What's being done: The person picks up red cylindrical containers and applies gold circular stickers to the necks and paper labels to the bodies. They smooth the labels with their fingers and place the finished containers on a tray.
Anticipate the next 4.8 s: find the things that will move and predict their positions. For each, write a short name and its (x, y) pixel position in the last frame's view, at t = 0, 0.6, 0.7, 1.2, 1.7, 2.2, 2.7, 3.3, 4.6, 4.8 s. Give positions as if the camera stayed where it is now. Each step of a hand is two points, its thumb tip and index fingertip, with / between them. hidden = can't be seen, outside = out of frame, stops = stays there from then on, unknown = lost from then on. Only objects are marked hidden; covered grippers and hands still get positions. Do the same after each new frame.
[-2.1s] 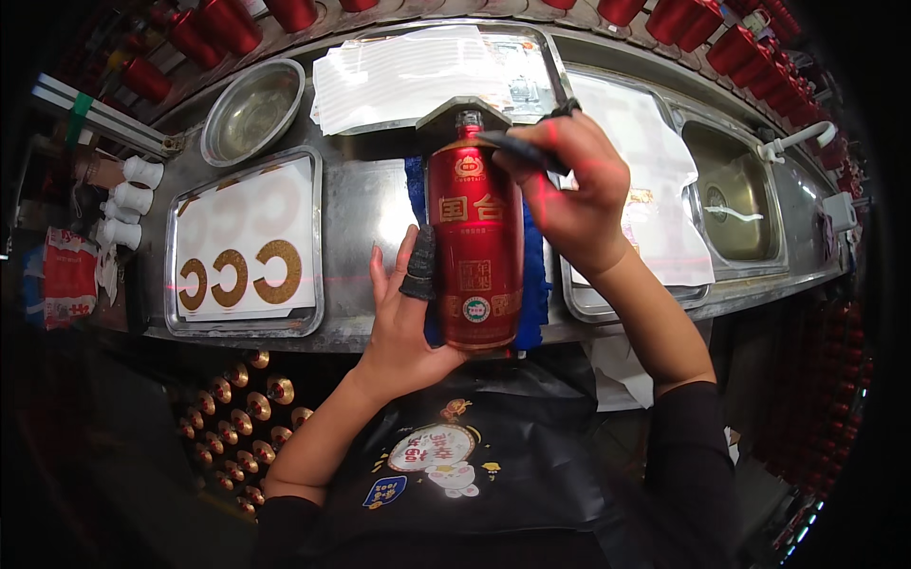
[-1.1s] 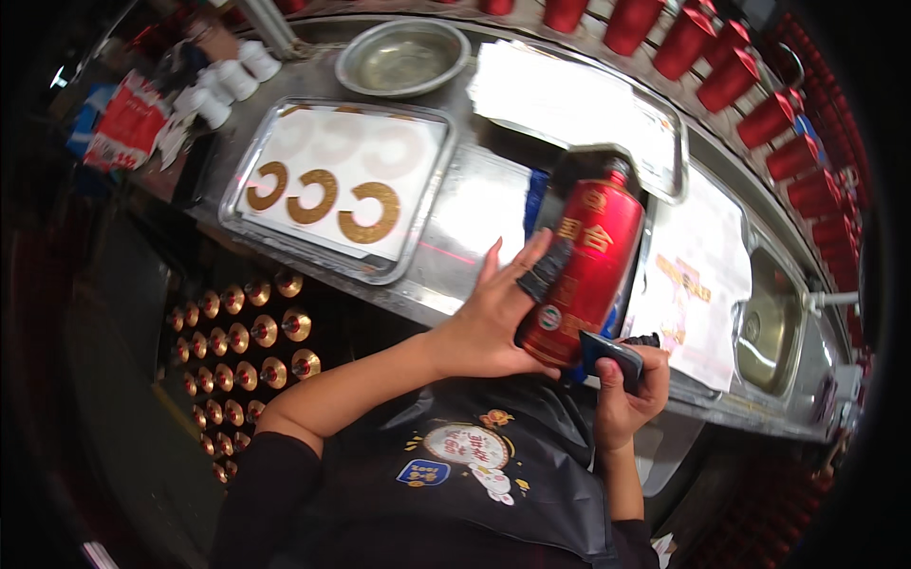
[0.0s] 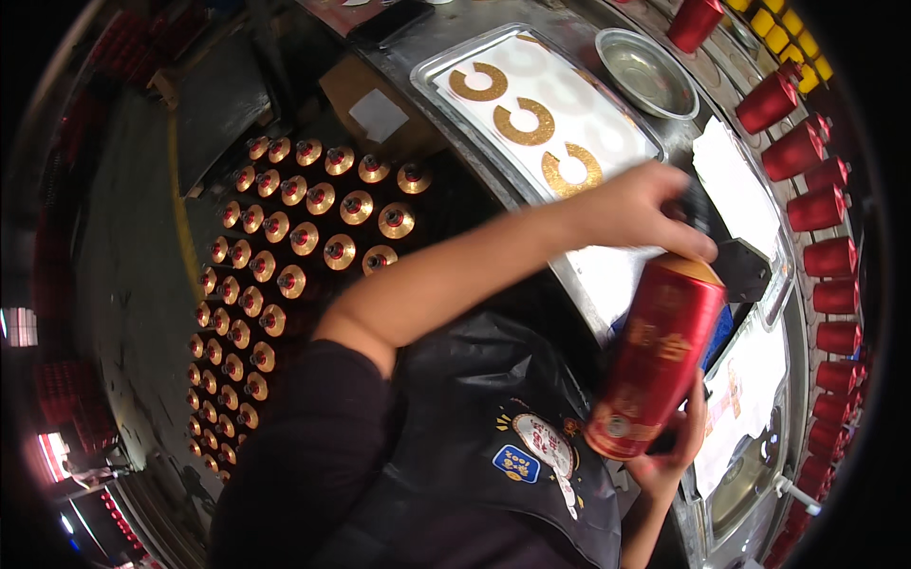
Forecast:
red bottle with gold lettering: (658, 349) (282, 386) (287, 387) (323, 302) (321, 295) hidden hidden hidden hidden hidden
plain red bottle: hidden hidden hidden hidden hidden outside (707, 21) (724, 51) (712, 262) (712, 262)
dark blue scraper: (663, 438) hidden hidden hidden hidden (708, 368) (711, 381) (707, 368) (726, 342) (734, 313)
left hand: (708, 260)/(691, 241) (276, 379)/(266, 393) (284, 377)/(274, 388) (328, 301)/(316, 304) (324, 301)/(314, 286) (529, 117)/(523, 86) (731, 13)/outside outside/(711, 1) (691, 269)/(718, 223) (674, 152)/(667, 142)
right hand: (605, 439)/(692, 364) (561, 290)/(533, 210) (574, 286)/(543, 207) (619, 310)/(615, 232) (594, 334)/(610, 268) (738, 362)/(724, 336) (727, 382)/(728, 366) (723, 361)/(723, 351) (732, 299)/(738, 277) (740, 214)/(742, 202)

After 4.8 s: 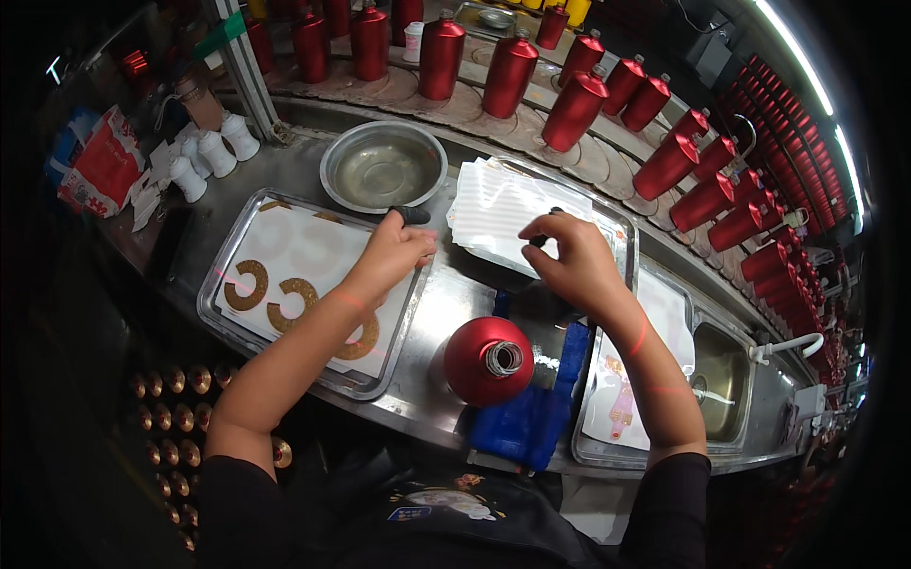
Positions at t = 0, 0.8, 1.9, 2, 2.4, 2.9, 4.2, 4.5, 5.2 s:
dark blue scraper: (572, 347) (563, 235) (631, 529) (620, 530) (623, 504) (623, 422) (397, 478) (434, 501) (557, 392)
gold C-shaped sticker: (245, 284) (245, 284) (245, 284) (245, 284) (245, 284) (245, 284) (319, 353) (388, 414) (507, 325)
translucent white cover sheet: (515, 211) (510, 195) (607, 507) (592, 506) (600, 514) hidden hidden hidden hidden
left hand: (433, 236)/(426, 227) (437, 229)/(430, 226) (280, 234)/(291, 231) (276, 239)/(287, 236) (242, 282)/(234, 275) (237, 295)/(217, 290) (284, 348)/(263, 312) (351, 418)/(320, 351) (442, 359)/(412, 320)
right hand: (529, 252)/(528, 236) (546, 191)/(550, 194) (662, 512)/(658, 511) (646, 510)/(646, 510) (721, 478)/(722, 474) (648, 368)/(653, 350) (357, 419)/(352, 394) (415, 435)/(413, 412) (545, 325)/(552, 264)

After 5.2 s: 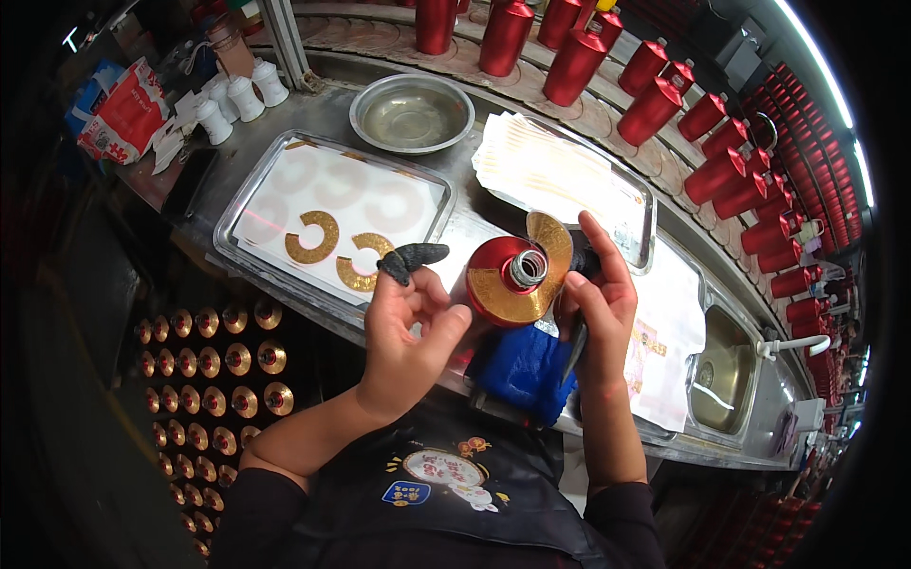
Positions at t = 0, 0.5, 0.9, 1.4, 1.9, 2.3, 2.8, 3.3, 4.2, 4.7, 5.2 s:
plain red bottle: (504, 284) (505, 284) (506, 283) (502, 285) (498, 284) (499, 283) (501, 284) (511, 288) (498, 285) (487, 296) (491, 305)
dark blue scraper: (575, 349) hidden hidden hidden hidden hidden hidden hidden (561, 343) (559, 352) (555, 353)
gold C-shaped sticker: (530, 279) (523, 284) (525, 284) (513, 287) (507, 285) (509, 287) (513, 285) (531, 286) (497, 272) (485, 291) (483, 302)
left hand: (467, 305)/(439, 266) (500, 305)/(476, 231) (503, 306)/(481, 233) (494, 301)/(476, 232) (486, 287)/(471, 225) (492, 294)/(472, 226) (496, 311)/(462, 228) (495, 327)/(480, 275) (521, 342)/(502, 294) (499, 344)/(497, 242) (484, 370)/(509, 246)
right hand: (569, 281)/(578, 223) (534, 303)/(574, 232) (542, 296)/(573, 228) (535, 298)/(566, 229) (534, 295)/(559, 229) (537, 295)/(560, 229) (526, 302)/(562, 225) (527, 304)/(568, 224) (538, 265)/(537, 207) (524, 288)/(532, 215) (521, 288)/(538, 215)

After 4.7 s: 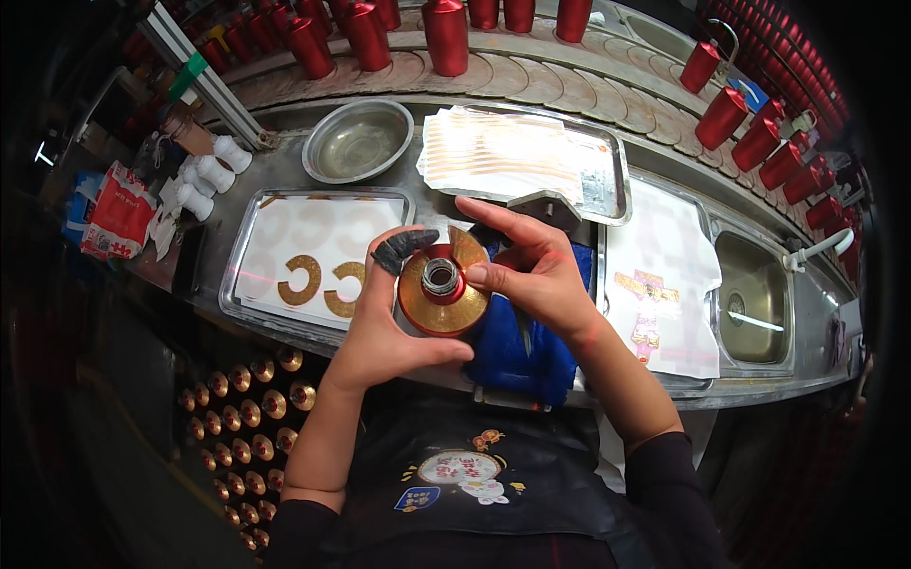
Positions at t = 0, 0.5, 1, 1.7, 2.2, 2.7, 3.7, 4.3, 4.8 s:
dark blue scraper: (525, 331) (523, 334) (520, 358) (526, 363) (517, 364) (524, 361) (519, 354) (511, 327) (507, 291)
gold C-shaped sticker: (447, 289) (443, 299) (444, 298) (435, 306) (435, 308) (435, 306) (437, 305) (441, 301) (442, 300)
left hand: (464, 337)/(436, 241) (448, 366)/(446, 241) (447, 317)/(436, 255) (439, 326)/(437, 259) (451, 324)/(440, 269) (450, 320)/(436, 259) (453, 315)/(438, 260) (446, 332)/(437, 272) (455, 330)/(432, 261)
right hand: (469, 278)/(461, 204) (470, 278)/(469, 203) (470, 314)/(471, 261) (468, 314)/(473, 281) (461, 311)/(469, 275) (461, 309)/(470, 276) (460, 295)/(466, 270) (505, 319)/(510, 289) (500, 277)/(517, 246)

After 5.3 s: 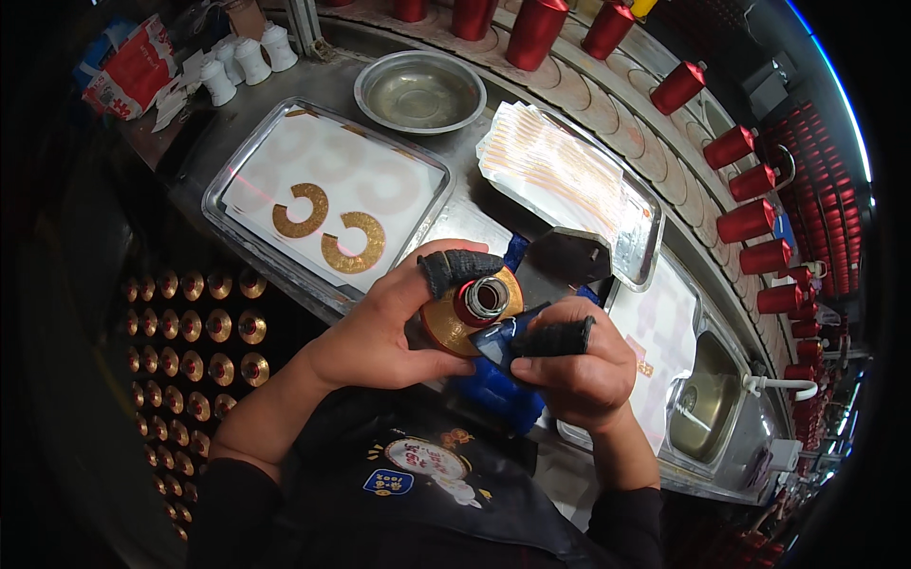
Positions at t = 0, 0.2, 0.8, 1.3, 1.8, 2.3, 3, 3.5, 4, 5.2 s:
plain red bottle: (468, 310) (477, 305) (484, 303) (486, 308) (483, 307) (479, 302) (457, 300) (449, 305) (470, 304) (479, 307)
dark blue scraper: (504, 344) (506, 345) (485, 363) (500, 354) (502, 356) (504, 354) (475, 367) (538, 307) (588, 314) (539, 249)
gold C-shaped sticker: (473, 306) (482, 302) (488, 299) (492, 305) (488, 304) (483, 299) (458, 297) (449, 305) (470, 304) (479, 307)
left hand: (465, 364)/(488, 267) (479, 356)/(493, 273) (503, 354)/(476, 263) (490, 365)/(487, 275) (486, 357)/(478, 269) (483, 357)/(465, 257) (481, 345)/(440, 268) (463, 358)/(453, 263) (468, 377)/(466, 250) (468, 368)/(487, 258)
right hand: (516, 372)/(516, 366) (507, 379)/(506, 367) (509, 375)/(504, 366) (489, 365)/(509, 361) (485, 366)/(508, 360) (489, 365)/(510, 357) (477, 392)/(483, 375) (519, 301)/(540, 286) (556, 299)/(576, 288) (526, 245)/(538, 229)

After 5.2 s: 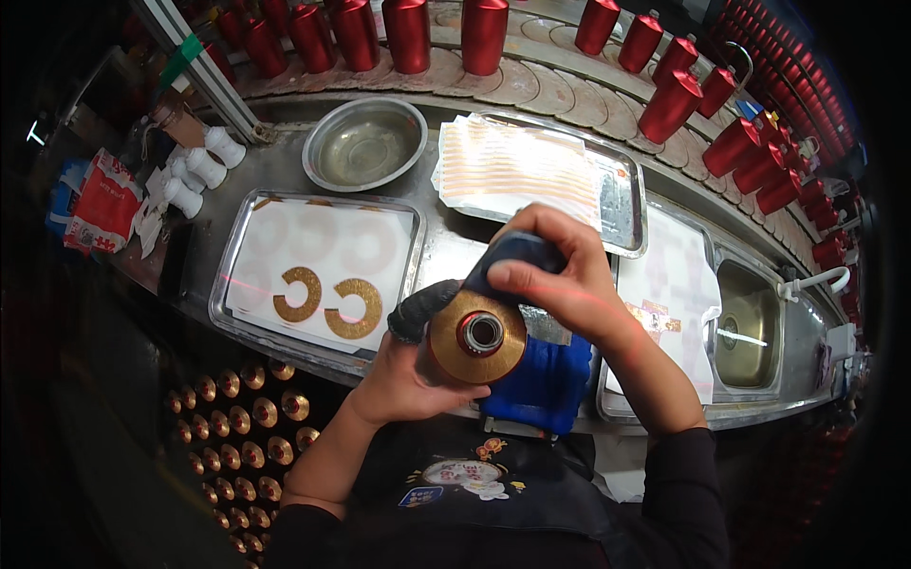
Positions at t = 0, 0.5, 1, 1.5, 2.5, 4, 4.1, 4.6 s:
plain red bottle: (477, 337) (483, 327) (481, 323) (484, 313) (554, 352) (572, 388) stops
dark blue scraper: (512, 266) (500, 405) (495, 381) (458, 404) hidden (699, 411) (689, 427) hidden
gold C-shaped sticker: (477, 337) (486, 320) (486, 314) (487, 304) (558, 278) hidden hidden (571, 260)
thin gold strip label: hidden hidden hidden hidden hidden (657, 316) (645, 339) (541, 411)
left hand: (487, 393)/(468, 291) (495, 374)/(459, 286) (506, 360)/(441, 301) (502, 363)/(460, 292) (591, 335)/(541, 289) (622, 297)/(628, 234) (605, 324)/(609, 258) (498, 402)/(488, 371)
right hand: (498, 267)/(505, 247) (524, 406)/(511, 410) (502, 401)/(488, 396) (476, 418)/(458, 417) (563, 411)/(583, 338) (688, 331)/(679, 337) (676, 353)/(669, 358) (574, 420)/(580, 424)

